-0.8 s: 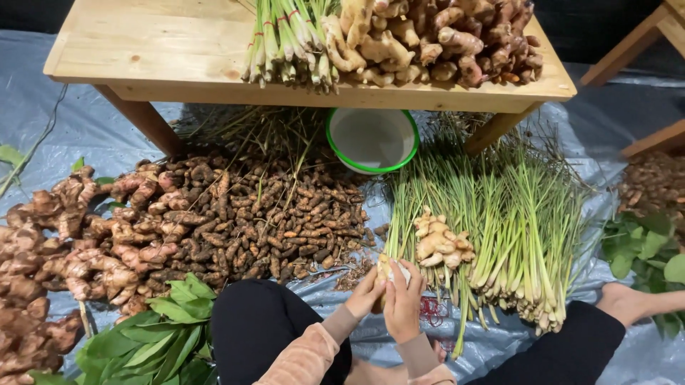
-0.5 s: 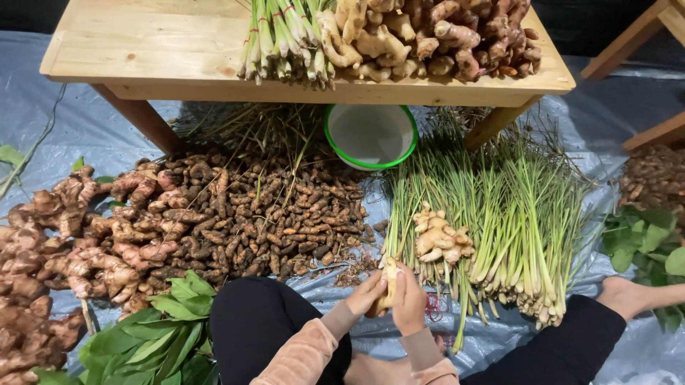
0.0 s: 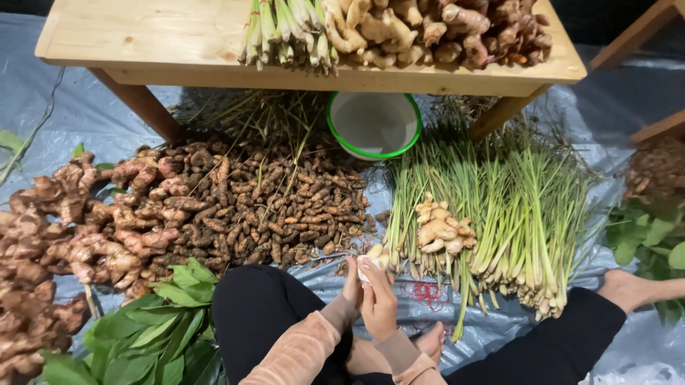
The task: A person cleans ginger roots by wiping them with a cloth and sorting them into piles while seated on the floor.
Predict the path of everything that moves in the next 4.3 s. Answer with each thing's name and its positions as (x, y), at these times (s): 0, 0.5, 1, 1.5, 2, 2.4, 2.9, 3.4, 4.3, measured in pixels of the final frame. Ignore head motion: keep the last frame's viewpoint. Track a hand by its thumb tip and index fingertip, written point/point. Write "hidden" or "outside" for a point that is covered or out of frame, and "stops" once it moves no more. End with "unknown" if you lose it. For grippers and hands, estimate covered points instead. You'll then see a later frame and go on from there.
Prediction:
pale yellow ginger root: (377, 260) (365, 261) (360, 258) (372, 270) (377, 270) (382, 272) (366, 263) (365, 258) (362, 266)
small white cloth: (365, 268) (376, 261) (363, 280) (382, 271) (395, 280) (396, 282) (402, 283) (373, 265) (376, 265)
left hand: (344, 256)/(385, 258) (347, 248)/(376, 240) (346, 249)/(370, 240) (362, 257)/(376, 255) (368, 260)/(385, 250) (374, 266)/(387, 254) (352, 250)/(374, 240) (355, 248)/(377, 243) (349, 249)/(373, 241)
right hand: (365, 284)/(360, 265) (372, 272)/(374, 254) (377, 292)/(369, 281) (380, 270)/(379, 261) (383, 269)/(388, 261) (386, 268)/(386, 266) (400, 271)/(399, 271) (375, 270)/(376, 248) (383, 263)/(384, 257)

